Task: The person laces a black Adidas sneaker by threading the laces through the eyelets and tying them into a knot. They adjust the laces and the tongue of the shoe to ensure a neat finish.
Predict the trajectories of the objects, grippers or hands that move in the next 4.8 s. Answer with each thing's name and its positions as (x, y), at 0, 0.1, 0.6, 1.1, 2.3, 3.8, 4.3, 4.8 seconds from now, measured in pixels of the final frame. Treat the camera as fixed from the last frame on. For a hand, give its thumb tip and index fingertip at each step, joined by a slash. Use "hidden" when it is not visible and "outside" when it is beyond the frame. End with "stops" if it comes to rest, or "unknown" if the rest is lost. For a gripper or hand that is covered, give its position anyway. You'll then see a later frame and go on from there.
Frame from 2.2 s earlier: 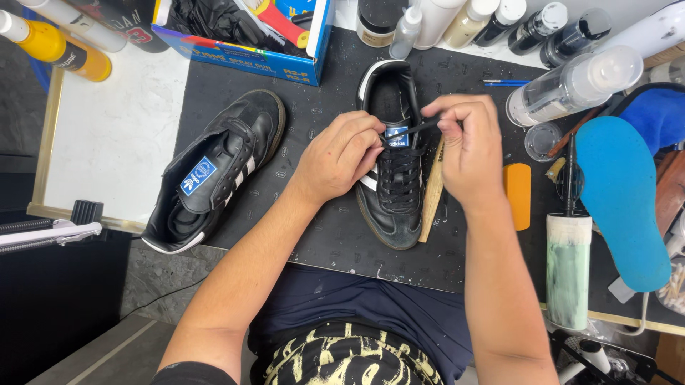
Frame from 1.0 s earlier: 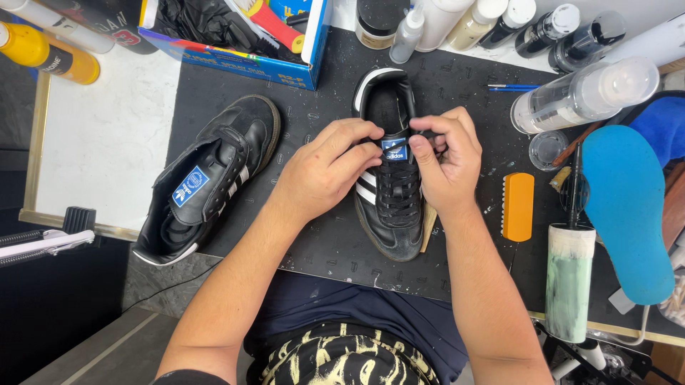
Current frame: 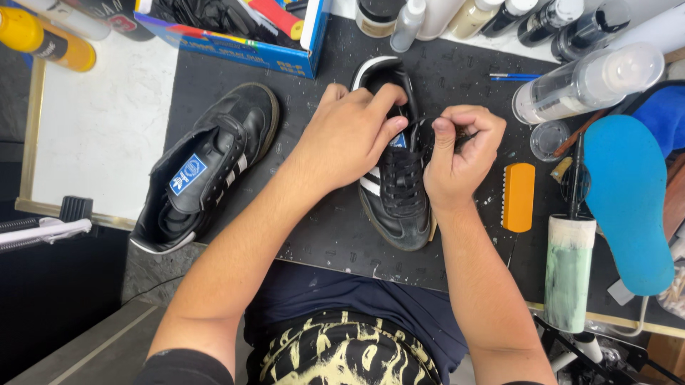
black shoelace: (404, 168) (402, 168) (401, 177) (402, 182) (403, 178) stops
left hand: (399, 121)/(396, 104) (395, 125)/(405, 106) (409, 156)/(436, 127) (418, 146)/(424, 125) (395, 149)/(402, 133) (440, 124)/(430, 110) (400, 136)/(398, 130) (409, 139)/(403, 133)
right hand: (441, 119)/(459, 120) (445, 121)/(460, 120) (368, 220)/(427, 162) (416, 207)/(441, 171) (540, 142)/(552, 131) (451, 138)/(454, 122) (430, 138)/(431, 129) (426, 145)/(431, 137)

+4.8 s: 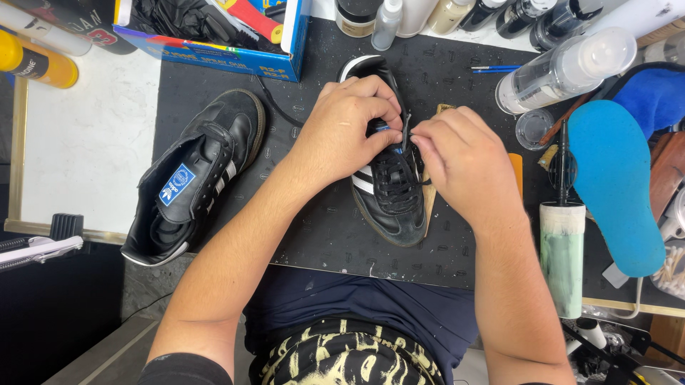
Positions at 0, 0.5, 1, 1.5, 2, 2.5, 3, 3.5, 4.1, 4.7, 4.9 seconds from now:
black shoelace: (396, 173) (397, 176) (389, 162) (387, 150) (385, 150) (390, 172) (393, 174) (387, 177) (391, 167) stops
left hand: (399, 139)/(393, 133) (395, 141)/(393, 139) (377, 129)/(377, 123) (220, 63)/(219, 64) (142, 63)/(142, 51) (388, 157)/(390, 139) (399, 160)/(394, 144) (398, 149)/(387, 145) (388, 134)/(397, 124) (385, 134)/(381, 120) (390, 140)/(389, 130)
right hand: (416, 144)/(421, 136) (416, 141)/(406, 120) (414, 127)/(388, 115) (427, 117)/(412, 133) (414, 135)/(408, 128) (409, 145)/(411, 141) (419, 151)/(427, 150) (403, 160)/(412, 136) (419, 145)/(418, 150) stops

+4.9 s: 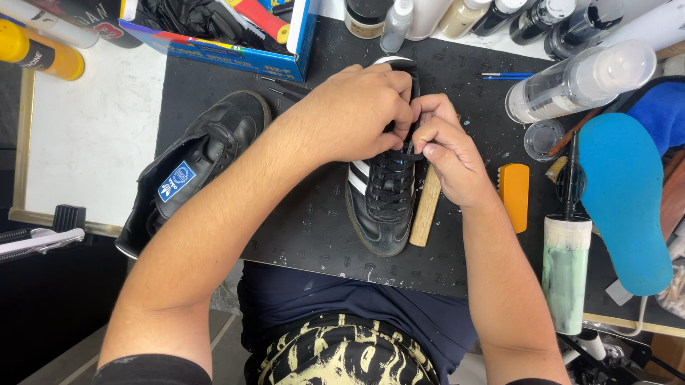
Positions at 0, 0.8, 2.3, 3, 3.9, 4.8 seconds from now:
black Adidas sneaker with laces: (384, 159) (389, 160) (370, 186) (351, 188) (364, 186) (335, 189)
black shoelace: (392, 173) (394, 174) (381, 188) (370, 197) (380, 191) (323, 204)
left hand: (395, 144)/(395, 133) (377, 114)/(386, 105) (356, 191)/(382, 180) (348, 192)/(351, 204) (350, 156)/(344, 189) (314, 177)/(309, 130)
right hand: (426, 151)/(419, 153) (429, 149)/(430, 118) (482, 149)/(467, 145) (432, 157)/(431, 139) (454, 166)/(438, 154) (622, 164)/(633, 161)

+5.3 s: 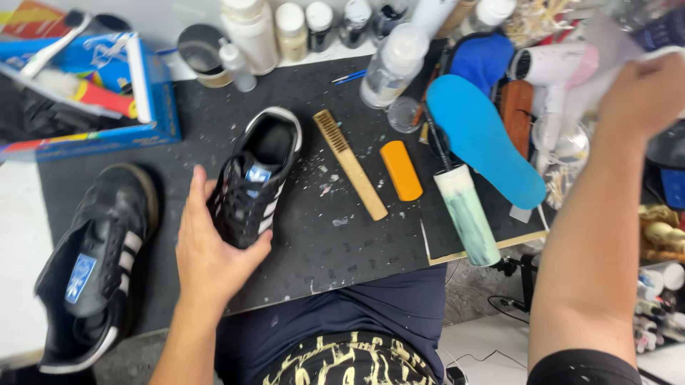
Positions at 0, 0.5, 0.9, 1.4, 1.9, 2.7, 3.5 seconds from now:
black Adidas sneaker with laces: (255, 180) (266, 169) stops
black shoelace: (236, 201) (249, 180) stops
small clear plastic bag: hidden hidden (432, 202) (340, 190) (372, 173) (368, 161) (368, 161)
bunch of clear plastic bags: (610, 70) (629, 104) (447, 184) (571, 82) (559, 101) stops
small white and green sticker: hidden hidden hidden (374, 179) (411, 191) (398, 207) (388, 197)
left hand: (269, 235)/(198, 169) (317, 245)/(312, 225) (425, 208)/(420, 180) (327, 207)/(311, 174) (348, 198)/(344, 171) (392, 208)/(394, 197) (375, 195)/(381, 184)
right hand: (635, 73)/(640, 72) (648, 108)/(655, 113) (464, 197)/(473, 196) (609, 94)/(666, 71) (407, 198)/(403, 195) (401, 211)/(394, 211) (448, 186)/(473, 157)

